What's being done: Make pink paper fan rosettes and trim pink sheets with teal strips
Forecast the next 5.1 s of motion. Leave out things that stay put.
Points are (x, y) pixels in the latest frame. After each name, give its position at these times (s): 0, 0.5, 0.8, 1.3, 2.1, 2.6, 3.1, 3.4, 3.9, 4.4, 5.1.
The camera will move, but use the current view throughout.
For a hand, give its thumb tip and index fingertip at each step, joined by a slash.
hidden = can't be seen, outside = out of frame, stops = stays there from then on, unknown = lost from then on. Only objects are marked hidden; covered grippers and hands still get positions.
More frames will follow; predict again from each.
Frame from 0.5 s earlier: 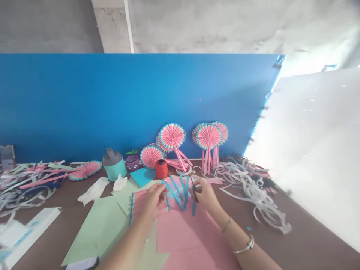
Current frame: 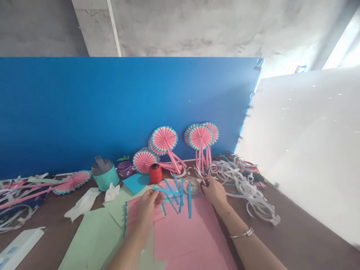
dark-handled scissors: (202, 180) (202, 180) (198, 181) (189, 187) (179, 202) (176, 208) (176, 210) (190, 190) (204, 183) stops
teal paper strip: hidden hidden hidden (172, 204) (162, 194) (155, 189) (155, 188) (151, 188) (169, 199) (171, 204) hidden
creased pink sheet with teal trim: (139, 212) (139, 212) (139, 210) (129, 214) stops
left hand: (161, 189)/(158, 193) (168, 199)/(168, 185) (165, 214)/(173, 198) (174, 208)/(180, 202) (158, 189)/(158, 194) (155, 188)/(155, 192) (157, 189)/(157, 193) (157, 189)/(155, 192) (165, 202)/(162, 185) (167, 213)/(174, 194) (165, 230)/(180, 206)
right hand: (205, 184)/(204, 182) (203, 183)/(208, 189) (198, 186)/(199, 182) (190, 196)/(186, 186) (173, 204)/(174, 202) (170, 214)/(173, 214) (172, 217)/(173, 211) (187, 190)/(192, 187) (205, 188)/(207, 186) (195, 187)/(189, 187) (191, 198)/(179, 193)

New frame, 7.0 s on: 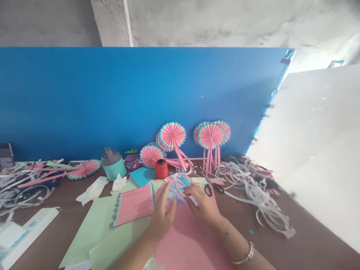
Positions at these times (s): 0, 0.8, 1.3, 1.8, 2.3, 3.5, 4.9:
roll of double-sided tape: (182, 183) (178, 186) (181, 188) (191, 188) (199, 182) stops
left hand: (172, 199)/(171, 181) (164, 193)/(162, 174) (171, 197)/(177, 186) (165, 191)/(166, 193) (156, 184)/(152, 178) (156, 184)/(150, 178) (153, 184)/(147, 179)
right hand: (187, 197)/(183, 198) (186, 194)/(185, 197) (184, 199)/(185, 204) (185, 195)/(189, 200) (195, 188)/(193, 192) (202, 185)/(197, 188) (203, 184)/(194, 183)

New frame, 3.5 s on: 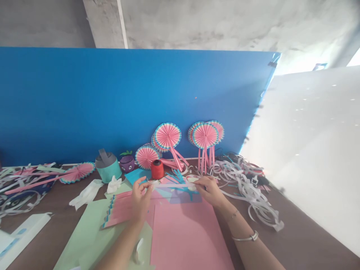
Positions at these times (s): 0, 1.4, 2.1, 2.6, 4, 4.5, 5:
roll of double-sided tape: (194, 181) (193, 180) (193, 177) (203, 176) (210, 182) stops
white tape strip: (173, 185) (171, 184) (171, 185) (173, 189) (182, 195) (179, 203) (180, 205)
left hand: (151, 184)/(146, 179) (149, 185)/(143, 180) (154, 191)/(147, 188) (158, 193)/(156, 190) (159, 192)/(160, 186) (154, 202)/(157, 194) (154, 204)/(160, 196)
right hand: (197, 184)/(192, 187) (198, 183)/(190, 182) (198, 181)/(192, 181) (207, 182)/(200, 178) (204, 195)/(203, 193) (203, 203)/(198, 195) (204, 204)/(198, 197)

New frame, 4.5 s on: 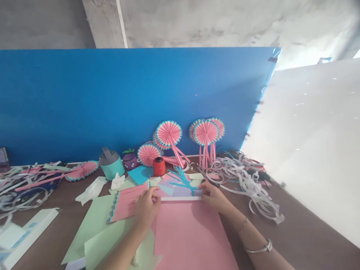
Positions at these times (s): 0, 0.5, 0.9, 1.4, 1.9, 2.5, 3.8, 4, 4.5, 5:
left hand: (156, 198)/(159, 190) (157, 200)/(162, 192) (157, 201)/(162, 192) (157, 200)/(162, 192) (156, 201)/(161, 192) (157, 202)/(162, 192) (158, 201)/(162, 191) (157, 200)/(160, 194) (151, 199)/(159, 191) (162, 206)/(166, 211)
right hand: (204, 198)/(200, 191) (205, 199)/(200, 192) (205, 200)/(200, 193) (206, 200)/(200, 193) (206, 200)/(200, 194) (206, 200)/(199, 194) (211, 198)/(205, 189) (215, 195)/(208, 192) (207, 201)/(202, 196) (208, 202)/(202, 196)

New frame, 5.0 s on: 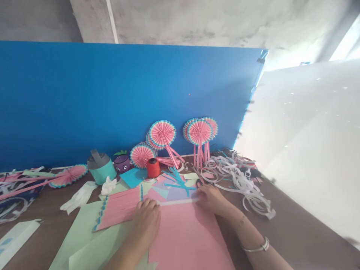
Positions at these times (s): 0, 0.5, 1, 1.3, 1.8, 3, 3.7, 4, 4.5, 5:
roll of double-sided tape: (209, 175) (209, 176) (200, 177) (200, 181) (197, 179) (178, 197) stops
left hand: (157, 209)/(161, 214) (154, 209)/(159, 207) (172, 229)/(178, 209) (171, 230)/(177, 211) (167, 220)/(174, 221) (168, 210)/(172, 211) (166, 206)/(164, 204) (166, 206)/(162, 200) (167, 208)/(163, 201) (167, 210)/(165, 203)
right hand: (203, 201)/(197, 196) (214, 184)/(208, 180) (200, 186)/(197, 183) (193, 198)/(195, 185) (201, 185)/(194, 180) (179, 210)/(178, 213) (181, 204)/(176, 206) (181, 206)/(175, 209) (182, 205)/(178, 210) (183, 206)/(180, 210)

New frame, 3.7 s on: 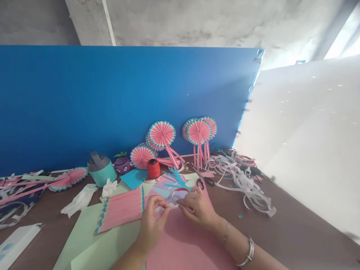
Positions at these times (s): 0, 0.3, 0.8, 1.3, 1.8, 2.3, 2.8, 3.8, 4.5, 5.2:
roll of double-sided tape: (180, 197) (179, 197) (180, 197) (181, 197) (178, 200) (180, 197) (205, 179) (213, 181) stops
left hand: (168, 206)/(165, 205) (167, 207)/(163, 201) (169, 208)/(165, 202) (168, 210)/(166, 204) (167, 215)/(171, 214) (165, 217)/(169, 226) (159, 213)/(161, 220) (176, 215)/(175, 199) (176, 231)/(184, 215) (176, 231)/(183, 214)
right hand: (182, 204)/(177, 206) (182, 206)/(177, 210) (184, 205)/(180, 210) (185, 206)/(181, 210) (183, 206)/(182, 214) (184, 205)/(182, 212) (205, 177)/(202, 185) (189, 195)/(191, 197) (195, 190)/(197, 193) (200, 194)/(203, 196)

